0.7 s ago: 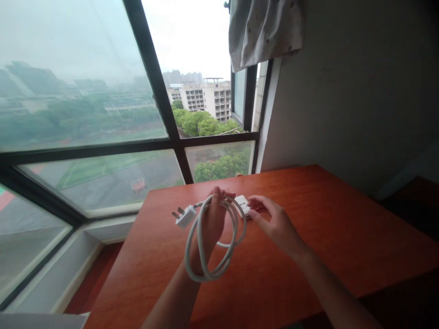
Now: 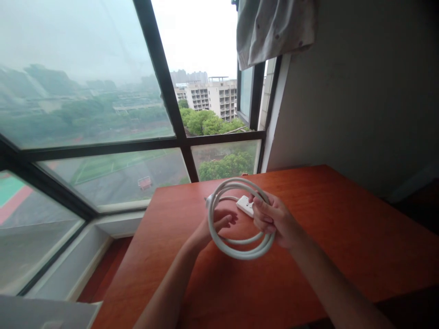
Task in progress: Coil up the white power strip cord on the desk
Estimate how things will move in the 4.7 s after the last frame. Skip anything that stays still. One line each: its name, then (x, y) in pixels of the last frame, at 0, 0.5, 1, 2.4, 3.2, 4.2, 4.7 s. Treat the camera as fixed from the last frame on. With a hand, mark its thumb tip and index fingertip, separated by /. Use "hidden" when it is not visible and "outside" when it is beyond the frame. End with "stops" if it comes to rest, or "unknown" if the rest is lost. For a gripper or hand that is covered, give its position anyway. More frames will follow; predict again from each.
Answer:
white power strip with cord: (240, 218) (237, 212) (216, 223) (236, 212) (218, 224) (221, 230) (220, 231)
left hand: (233, 217)/(236, 217) (231, 202)/(239, 203) (197, 205)/(203, 208) (193, 209)/(193, 214) unknown
right hand: (255, 199)/(254, 204) (231, 224)/(229, 209) (220, 273)/(209, 245) (292, 186)/(284, 179) (211, 241)/(202, 228) (232, 249)/(221, 235) (232, 239)/(219, 233)

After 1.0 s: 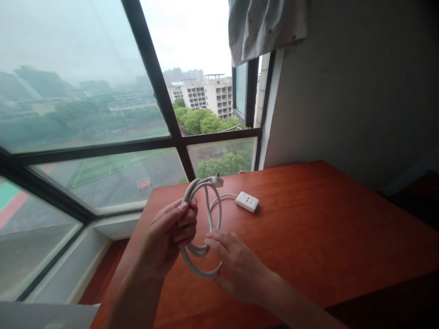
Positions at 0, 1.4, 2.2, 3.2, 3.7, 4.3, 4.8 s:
white power strip with cord: (211, 222) (233, 211) (214, 223) (219, 229) stops
left hand: (191, 205)/(197, 208) (190, 209)/(190, 213) unknown
right hand: (217, 271)/(205, 244) (288, 182)/(280, 176) (207, 240)/(198, 228) (229, 247)/(218, 234) (230, 237)/(216, 232) (227, 241)/(213, 227) (234, 217)/(233, 210)

